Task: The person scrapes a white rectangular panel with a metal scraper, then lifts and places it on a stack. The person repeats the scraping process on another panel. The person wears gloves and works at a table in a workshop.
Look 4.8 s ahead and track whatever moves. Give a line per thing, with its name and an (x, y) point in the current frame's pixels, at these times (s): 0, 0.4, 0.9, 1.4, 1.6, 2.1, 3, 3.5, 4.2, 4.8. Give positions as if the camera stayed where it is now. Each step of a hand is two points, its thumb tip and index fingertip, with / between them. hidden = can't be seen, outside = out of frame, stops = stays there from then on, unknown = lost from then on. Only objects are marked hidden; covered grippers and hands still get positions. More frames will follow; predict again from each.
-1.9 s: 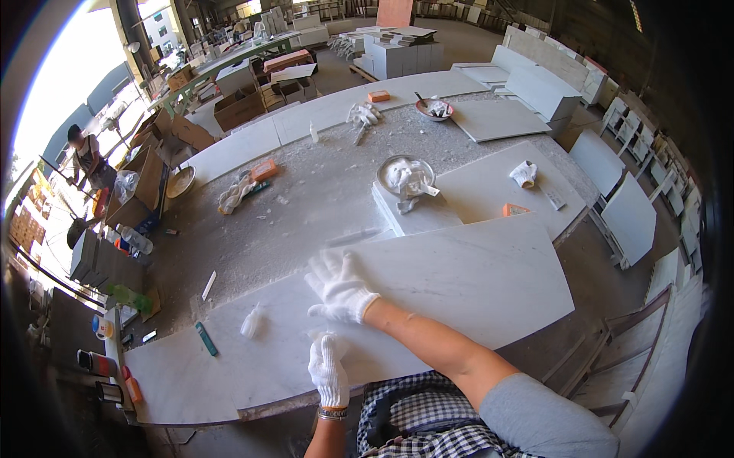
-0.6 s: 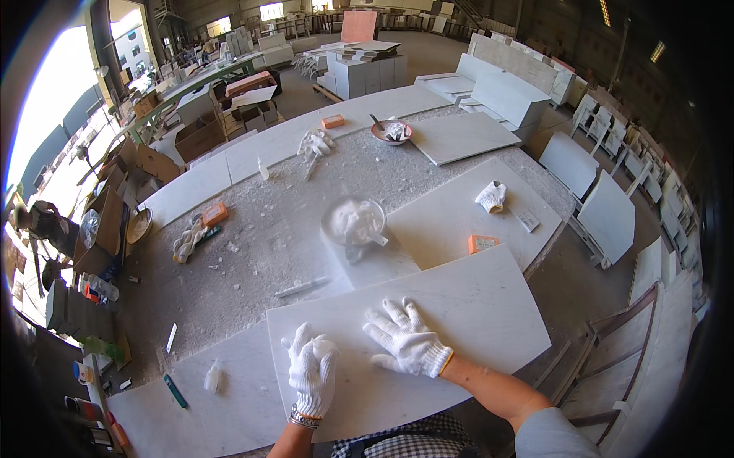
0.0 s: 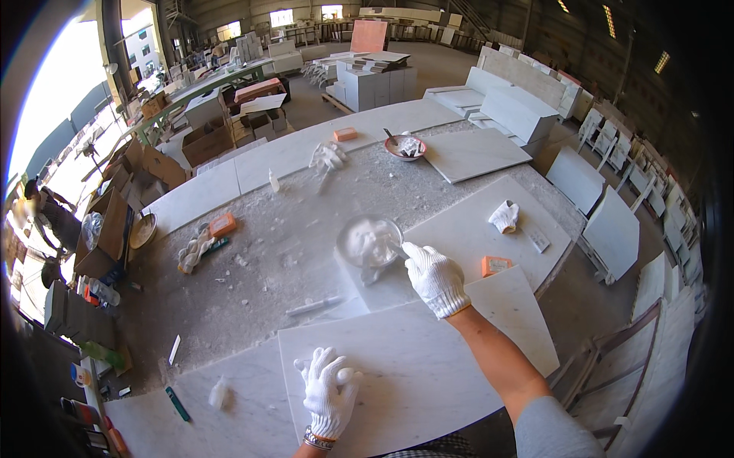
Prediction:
flat metal scraper blade: (398, 250) (398, 260) (397, 262) (434, 324) (433, 328) (438, 326) (419, 332) (419, 335) (446, 321) (444, 320)
small translucent glue bottle: (320, 373) (321, 376) (319, 377) (317, 377) (317, 377) (340, 374) (379, 359) (383, 354) (387, 341) (361, 340)
left hand: (354, 377)/(343, 363) (357, 379)/(342, 365) (357, 380)/(346, 374) (351, 381)/(343, 371) (349, 382)/(342, 369) (366, 384)/(358, 367) (383, 367)/(373, 358) (387, 358)/(372, 356) (391, 346)/(373, 346) (367, 348)/(358, 333)
right hand: (407, 263)/(405, 249) (411, 270)/(406, 261) (406, 265)/(401, 263) (451, 332)/(444, 322) (449, 341)/(442, 329) (446, 349)/(445, 334) (427, 359)/(426, 342) (425, 360)/(425, 343) (446, 351)/(450, 336) (445, 350)/(449, 335)

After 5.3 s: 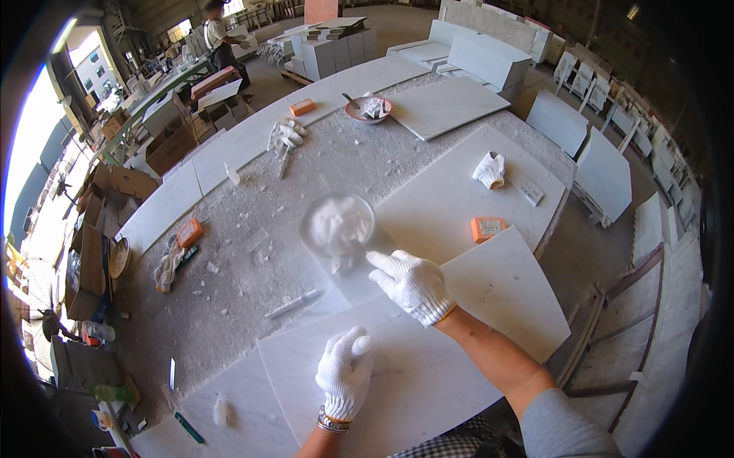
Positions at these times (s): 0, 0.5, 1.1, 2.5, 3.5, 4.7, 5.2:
flat metal scraper blade: (364, 251) (363, 258) (482, 282) (482, 270) (480, 271) (498, 270) (498, 269)
small translucent glue bottle: (359, 348) (357, 348) (360, 355) (445, 302) (452, 291) (457, 277) (439, 284)
left hand: (368, 350)/(358, 332) (364, 349)/(356, 334) (371, 356)/(363, 341) (450, 311)/(439, 302) (455, 298)/(444, 294) (462, 283)/(441, 286) (440, 299)/(432, 279)
right hand: (376, 275)/(374, 256) (374, 279)/(372, 261) (485, 310)/(490, 292) (484, 298)/(487, 279) (485, 299)/(487, 280) (498, 300)/(505, 280) (498, 298)/(506, 280)

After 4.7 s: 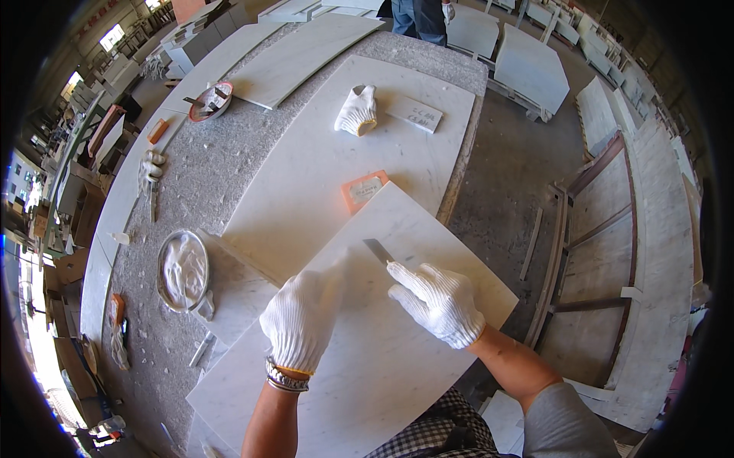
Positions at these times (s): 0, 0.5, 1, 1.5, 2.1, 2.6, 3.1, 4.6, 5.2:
flat metal scraper blade: (381, 253) (381, 250) (299, 377) (474, 239) (456, 279) (385, 358) (281, 351) (245, 385) (243, 402)
small translucent glue bottle: (334, 275) (310, 293) (233, 434) (228, 456) outside outside (263, 440) (260, 436) (252, 435)
left hand: (340, 282)/(318, 290) (318, 310)/(299, 290) (244, 429)/(232, 421) (238, 454)/(225, 448) outside outside (271, 440)/(256, 436) (271, 440)/(254, 434) (259, 440)/(248, 435)
right hand: (395, 290)/(394, 265) (395, 287)/(396, 263) (331, 400)/(319, 379) (479, 280)/(476, 253) (456, 301)/(455, 273) (392, 373)/(380, 352) (308, 372)/(295, 353) (273, 397)/(253, 384) (274, 415)/(255, 403)

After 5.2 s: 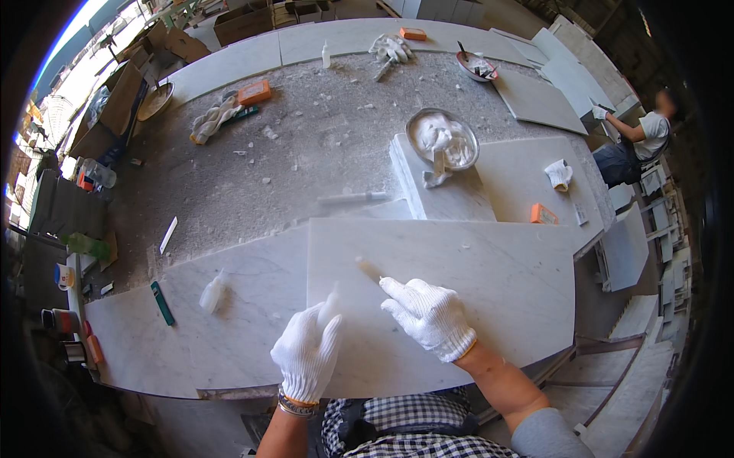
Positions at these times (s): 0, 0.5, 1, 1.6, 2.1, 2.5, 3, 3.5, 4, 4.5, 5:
flat metal scraper blade: (372, 271) (372, 267) (372, 266) (369, 268) (370, 274) (372, 270) (392, 271) (391, 272) (390, 272) (400, 270) (458, 173)
small translucent glue bottle: (329, 309) (332, 308) (335, 304) (337, 301) (339, 295) (341, 292) (341, 286) (341, 281) (344, 283) (323, 292) (324, 309)
left hand: (334, 319)/(322, 306) (336, 319)/(325, 306) (338, 315)/(326, 306) (340, 312)/(327, 305) (340, 309)/(325, 305) (339, 305)/(323, 303) (340, 297)/(321, 298) (341, 291)/(318, 297) (344, 293)/(323, 295) (331, 303)/(317, 296) (326, 312)/(313, 304)
right hand: (390, 304)/(389, 280) (388, 304)/(387, 281) (386, 305)/(383, 282) (384, 305)/(382, 282) (383, 306)/(381, 284) (382, 305)/(381, 283) (403, 308)/(406, 287) (402, 309)/(404, 288) (402, 308)/(404, 287) (413, 302)/(417, 281) (459, 204)/(464, 187)

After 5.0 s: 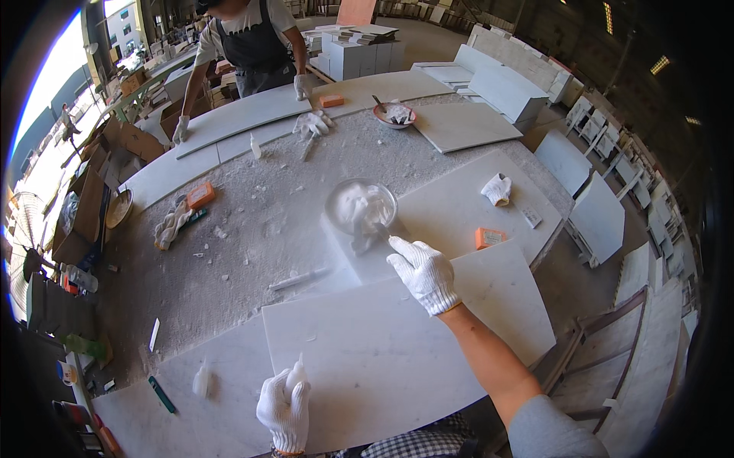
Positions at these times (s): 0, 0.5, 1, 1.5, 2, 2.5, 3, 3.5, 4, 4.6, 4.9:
flat metal scraper blade: (384, 232) (379, 229) (363, 326) (332, 402) (326, 406) (323, 403) (327, 409) (323, 404) (355, 389) stops
small translucent glue bottle: (296, 379) (297, 378) (372, 425) (281, 447) (302, 441) (303, 434) (305, 431) (305, 427) (304, 422) (297, 422) (236, 421)
left hand: (298, 381)/(286, 377) (301, 382)/(288, 377) (377, 430)/(357, 416) (288, 451)/(277, 441) (308, 444)/(295, 437) (308, 439)/(297, 433) (308, 438)/(297, 433) (306, 436)/(295, 432) (306, 432)/(293, 432) (295, 429)/(286, 426) (243, 428)/(235, 421)
right hand: (392, 260)/(393, 242) (387, 253)/(387, 237) (381, 353)/(378, 335) (359, 422)/(347, 409) (355, 425)/(344, 412) (351, 426)/(340, 412) (351, 428)/(340, 414) (352, 426)/(341, 412) (377, 414)/(370, 399) stops

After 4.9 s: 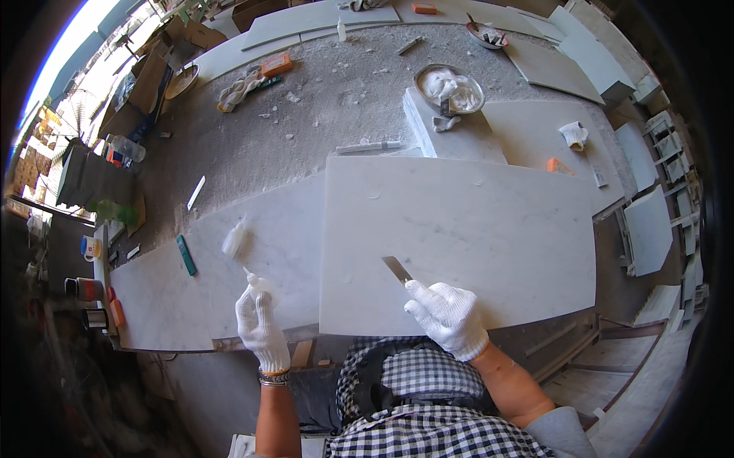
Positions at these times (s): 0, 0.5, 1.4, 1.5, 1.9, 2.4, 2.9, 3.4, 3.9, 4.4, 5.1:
flat metal scraper blade: (398, 270) (415, 267) (536, 230) (535, 229) (534, 229) (533, 229) (532, 227) (534, 224) (548, 228) (560, 235) (562, 237)
left hand: (263, 296)/(257, 289) (256, 304)/(235, 290) (476, 255)/(478, 211) (473, 267)/(476, 222) (474, 256)/(478, 212) (466, 245)/(457, 200) (472, 221)/(463, 178) (480, 240)/(481, 197) (504, 266)/(515, 226) (540, 242)/(548, 208) (535, 203)/(529, 166)
right hand: (409, 306)/(412, 286) (428, 301)/(432, 277) (534, 256)/(542, 238) (534, 257)/(542, 239) (533, 256)/(541, 240) (530, 256)/(539, 241) (531, 254)/(538, 241) (533, 252)/(542, 237) (544, 254)/(549, 238) (557, 258)/(556, 244) (558, 261)/(557, 244)

